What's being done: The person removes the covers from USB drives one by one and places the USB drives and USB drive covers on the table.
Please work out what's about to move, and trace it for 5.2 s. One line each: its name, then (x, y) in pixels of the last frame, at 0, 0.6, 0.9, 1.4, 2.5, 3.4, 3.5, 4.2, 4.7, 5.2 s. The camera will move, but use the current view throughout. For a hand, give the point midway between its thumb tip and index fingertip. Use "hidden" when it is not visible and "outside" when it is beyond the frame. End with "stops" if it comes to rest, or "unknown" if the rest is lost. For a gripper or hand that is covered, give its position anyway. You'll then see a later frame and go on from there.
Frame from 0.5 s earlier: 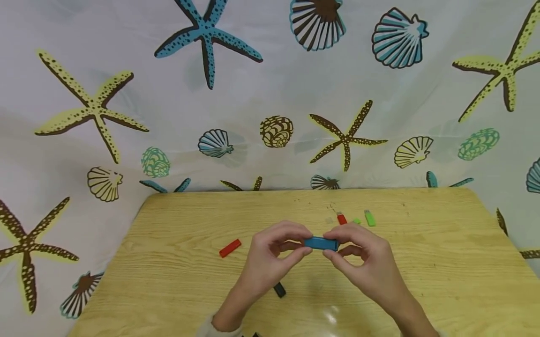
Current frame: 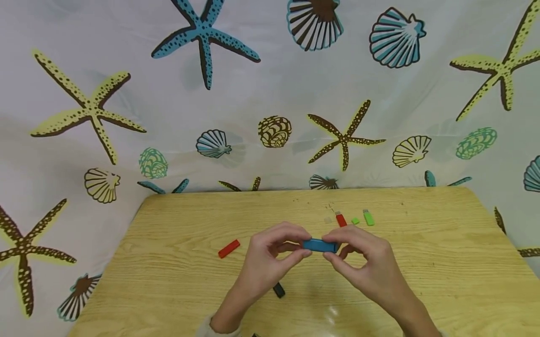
light blue USB drive: (324, 246) (323, 246) (324, 247) (324, 248) (347, 236) (341, 230) (339, 232) (329, 219) (320, 219) (318, 220)
light blue USB cap: (306, 244) (306, 244) (306, 246) (307, 246) (283, 231) (282, 230) (281, 230) (277, 227) (267, 219) (263, 217)
left hand: (292, 237) (292, 237) (292, 239) (292, 240) (267, 227) (267, 226) (266, 226) (263, 221) (255, 215) (252, 213)
right hand: (305, 241) (306, 241) (307, 243) (307, 244) (331, 233) (326, 227) (324, 228) (312, 218) (304, 216) (301, 219)

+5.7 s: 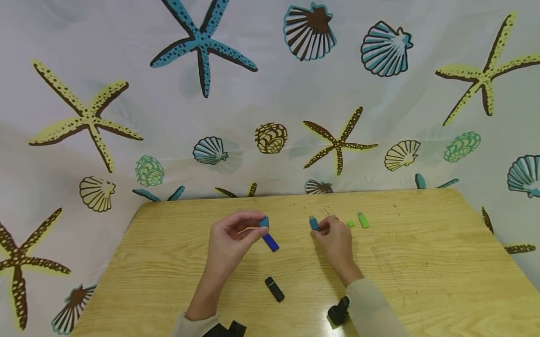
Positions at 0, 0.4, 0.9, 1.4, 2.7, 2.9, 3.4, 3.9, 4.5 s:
light blue USB cap: (264, 223) (274, 227) (283, 230) (295, 227) (307, 229) stops
black USB drive: (276, 291) (276, 291) (276, 291) (276, 291) (276, 291) (276, 291) (279, 291) (282, 290) (308, 267)
black USB cap: (269, 281) (269, 281) (269, 281) (269, 281) (269, 281) (269, 281) (269, 282) (270, 287) (295, 262)
left hand: (252, 219) (260, 222) (270, 223) (279, 222) (289, 222) (288, 222) (282, 221) (275, 221) (278, 224)
right hand: (297, 224) (297, 224) (302, 227) (295, 243) (268, 276) (266, 278) (264, 280) (268, 281) (290, 259)

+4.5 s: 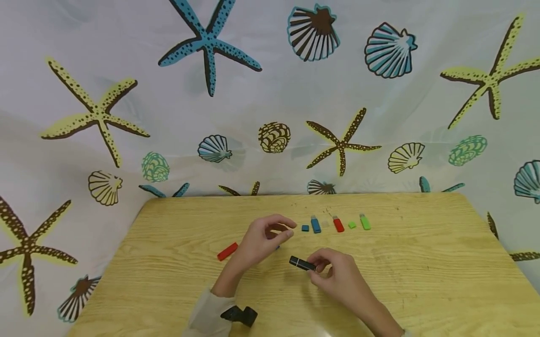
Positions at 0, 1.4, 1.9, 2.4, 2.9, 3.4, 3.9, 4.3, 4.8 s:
black USB drive: (306, 265) (327, 242) (328, 245) (327, 246) (328, 247) stops
black USB cap: (294, 260) (311, 240) (312, 243) (311, 244) (312, 246) stops
left hand: (279, 223) (295, 233) (296, 236) (296, 237) stops
right hand: (290, 258) (309, 236) (310, 240) (309, 240) (310, 242) (311, 243) stops

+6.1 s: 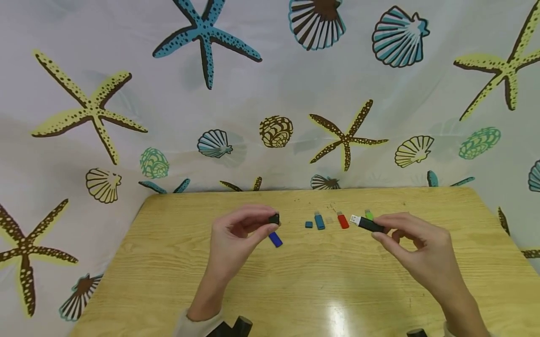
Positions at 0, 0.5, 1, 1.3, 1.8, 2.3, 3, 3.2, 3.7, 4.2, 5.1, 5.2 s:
black USB drive: (368, 225) (353, 226) (319, 221) (312, 217) (302, 218) (298, 220) stops
black USB cap: (274, 219) (271, 218) (263, 213) (258, 212) (260, 213) (254, 211) (260, 214) (269, 216) (278, 214) (289, 219) (286, 224) (286, 224)
left hand: (259, 215) (258, 212) (250, 210) (248, 209) (248, 209) (243, 208) (250, 209) (257, 211) (265, 210) (273, 213) (261, 216) (257, 217)
right hand: (351, 225) (337, 225) (302, 219) (295, 215) (286, 216) (282, 219) (283, 221) (287, 222) (294, 226) (304, 231) (276, 237) (272, 236)

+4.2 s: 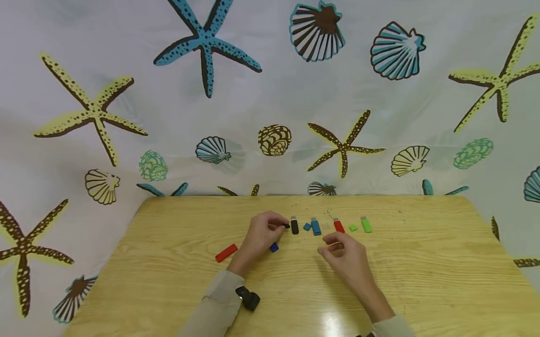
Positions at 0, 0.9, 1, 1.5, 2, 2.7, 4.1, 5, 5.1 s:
dark blue USB drive: (274, 247) (274, 247) (274, 247) (272, 245) (275, 247) (282, 258) (326, 245) (333, 240) (335, 243)
dark blue USB cap: (268, 239) (268, 239) (268, 239) (267, 239) (267, 243) (273, 258) (337, 238) (327, 237) (327, 239)
left hand: (271, 219) (258, 222) (255, 223) (241, 228) (239, 234) (251, 235) (291, 230) (305, 231) (306, 233)
right hand: (302, 238) (274, 244) (270, 243) (261, 238) (259, 242) (267, 250) (306, 236) (318, 241) (318, 241)

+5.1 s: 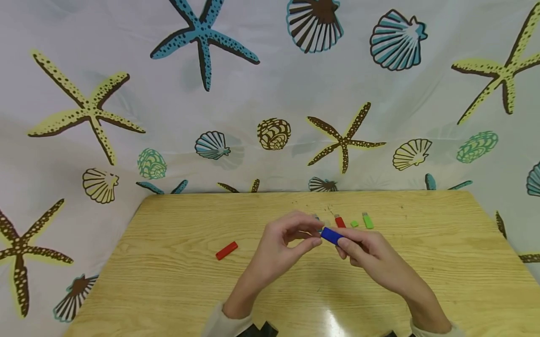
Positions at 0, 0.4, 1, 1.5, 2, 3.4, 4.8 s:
dark blue USB drive: (333, 237) (333, 245) (336, 244) (335, 244) (335, 245) (355, 241) (315, 236)
dark blue USB cap: (325, 232) (320, 242) (320, 242) (318, 243) (318, 244) (293, 232) (255, 212)
left hand: (303, 226) (306, 235) (305, 236) (303, 235) (303, 235) (282, 227) (246, 209)
right hand: (315, 235) (315, 238) (316, 234) (315, 235) (315, 237) (333, 236) (301, 230)

